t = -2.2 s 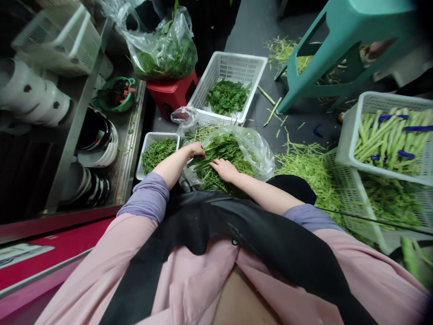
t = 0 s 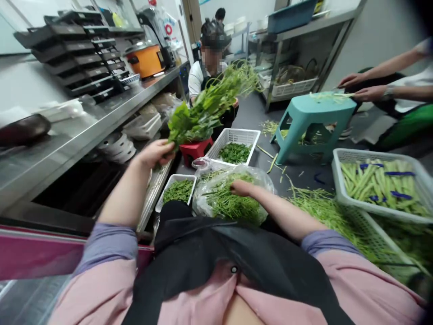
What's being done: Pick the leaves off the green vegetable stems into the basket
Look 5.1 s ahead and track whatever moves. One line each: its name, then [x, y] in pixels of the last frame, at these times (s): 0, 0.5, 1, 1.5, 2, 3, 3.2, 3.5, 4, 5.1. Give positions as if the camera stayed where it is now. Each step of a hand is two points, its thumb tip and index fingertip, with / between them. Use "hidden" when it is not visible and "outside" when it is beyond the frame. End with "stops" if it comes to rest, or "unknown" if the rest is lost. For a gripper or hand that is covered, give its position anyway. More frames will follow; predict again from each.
bunch of leafy green stems: [206, 107] [237, 176] [237, 177] [225, 173] [227, 171] [209, 169] [213, 173] [217, 174] [218, 174] [214, 172]
left hand: [178, 146]/[176, 150] [229, 197]/[225, 199] [229, 200]/[221, 199] [220, 197]/[214, 200] [224, 196]/[217, 197] [202, 201]/[203, 205] [206, 204]/[203, 208] [208, 203]/[203, 208] [204, 205]/[202, 212] [204, 204]/[203, 209]
right hand: [232, 192]/[230, 193] [232, 196]/[234, 192] [227, 196]/[232, 205] [247, 189]/[247, 192] [220, 193]/[215, 192] [235, 179]/[232, 179] [233, 169]/[229, 168] [239, 169]/[243, 172] [314, 136]/[312, 134] [231, 173]/[235, 172]

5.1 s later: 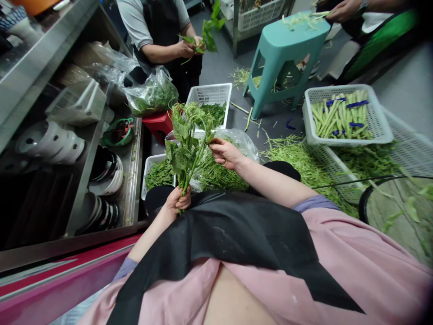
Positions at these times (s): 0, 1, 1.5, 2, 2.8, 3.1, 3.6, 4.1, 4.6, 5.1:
bunch of leafy green stems: [187, 149] [187, 157] [186, 161] [197, 156] [189, 156] [190, 156] [193, 158] [197, 161] [189, 163] [199, 158]
left hand: [185, 189]/[186, 194] [185, 194]/[187, 198] [183, 198]/[184, 200] [190, 195]/[187, 196] [189, 193]/[186, 197] [190, 191]/[186, 198] [191, 192]/[188, 195] [190, 198]/[188, 198] [190, 198]/[188, 198] [198, 199]/[193, 198]
right hand: [206, 147]/[211, 143] [219, 138]/[219, 135] [225, 153]/[222, 152] [221, 131]/[224, 122] [235, 125]/[229, 126] [233, 132]/[231, 127] [233, 131]/[238, 128] [281, 118]/[285, 115] [237, 137]/[233, 130] [206, 153]/[211, 153]

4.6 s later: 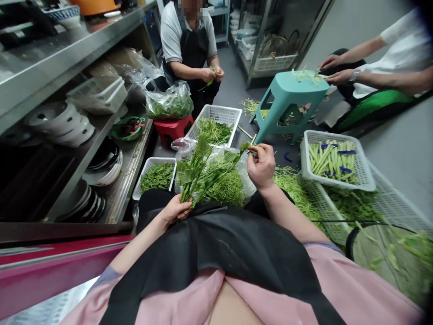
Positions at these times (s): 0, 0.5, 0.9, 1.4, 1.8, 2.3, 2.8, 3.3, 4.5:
bunch of leafy green stems: [198, 170] [210, 167] [202, 166] [198, 169] [192, 160] [195, 166] [199, 169] [202, 160] [188, 157]
left hand: [193, 204]/[190, 204] [201, 206]/[195, 205] [196, 200]/[191, 203] [195, 194]/[192, 197] [190, 190]/[184, 198] [188, 192]/[184, 197] [192, 192]/[186, 197] [194, 187]/[188, 193] [194, 179]/[189, 180]
right hand: [248, 156]/[245, 149] [220, 164]/[222, 165] [267, 147]/[267, 149] [220, 178]/[223, 181] [239, 156]/[235, 153] [236, 163]/[235, 163] [292, 137]/[279, 137] [242, 162]/[227, 156] [257, 155]/[257, 161]

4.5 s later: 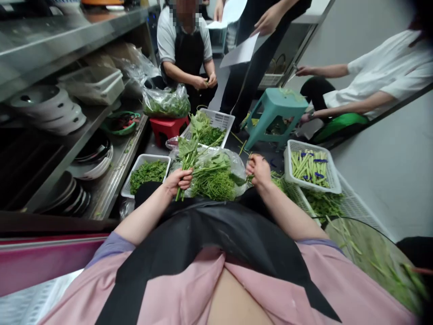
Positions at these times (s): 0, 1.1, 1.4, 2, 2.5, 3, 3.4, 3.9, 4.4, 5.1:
bunch of leafy green stems: [190, 152] [201, 161] [204, 157] [210, 152] [214, 151] [217, 148] [219, 153] [216, 148] [211, 146] [213, 150]
left hand: [194, 173]/[189, 174] [204, 175]/[197, 177] [210, 177]/[203, 178] [213, 186]/[204, 184] [218, 180]/[207, 181] [212, 179]/[204, 177] [214, 177]/[206, 175] [219, 173]/[210, 174] [213, 175]/[207, 176] [202, 168]/[203, 176]
right hand: [252, 154]/[251, 160] [223, 181]/[224, 182] [225, 176]/[223, 178] [229, 190]/[231, 192] [233, 178]/[235, 183] [234, 169]/[233, 168] [210, 181]/[214, 183] [215, 176]/[219, 180] unknown

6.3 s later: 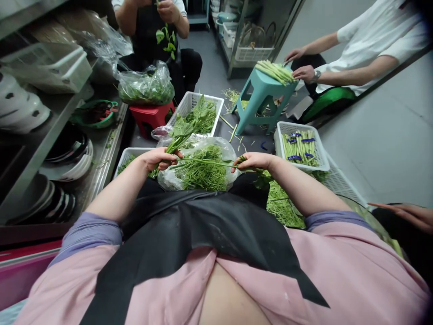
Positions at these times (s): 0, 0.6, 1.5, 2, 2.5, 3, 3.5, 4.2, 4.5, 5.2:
bunch of leafy green stems: [189, 128] [192, 128] [199, 136] [209, 142] [206, 141] [209, 136] [199, 139] [199, 141] [193, 137] [210, 144]
left hand: [177, 159]/[181, 157] [182, 158]/[182, 159] [191, 163]/[188, 162] [194, 170]/[190, 168] [196, 165]/[194, 166] [196, 159]/[200, 163] [193, 161]/[189, 161] [188, 165]/[184, 164] [188, 163]/[182, 162] [204, 164]/[196, 163]
right hand: [237, 169]/[233, 171] [244, 143]/[247, 148] [227, 159]/[228, 164] [201, 171]/[204, 174] [224, 149]/[232, 155] [219, 148]/[220, 151] [217, 147]/[221, 151] [231, 149]/[223, 148] [229, 165]/[225, 162] [215, 162]/[214, 164]

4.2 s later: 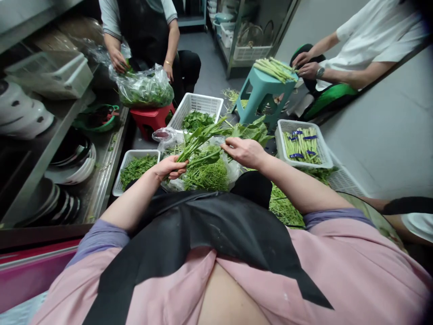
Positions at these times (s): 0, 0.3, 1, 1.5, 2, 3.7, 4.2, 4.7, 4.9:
bunch of leafy green stems: [198, 142] [192, 139] [208, 145] [200, 140] [207, 143] [189, 166] [196, 140] [210, 147] [211, 148]
left hand: [188, 166]/[184, 165] [188, 164]/[181, 163] [203, 164]/[195, 164] [198, 162]/[191, 161] [204, 165]/[197, 163] [194, 171]/[195, 171] [188, 161]/[187, 163] [200, 172]/[197, 169] [199, 172]/[195, 173]
right hand: [229, 149]/[221, 148] [228, 165]/[224, 162] [214, 162]/[213, 164] [237, 143]/[234, 146] [207, 170]/[204, 167] [127, 142]/[132, 143] [225, 139]/[226, 140] [234, 147]/[235, 146] [232, 150]/[234, 147]

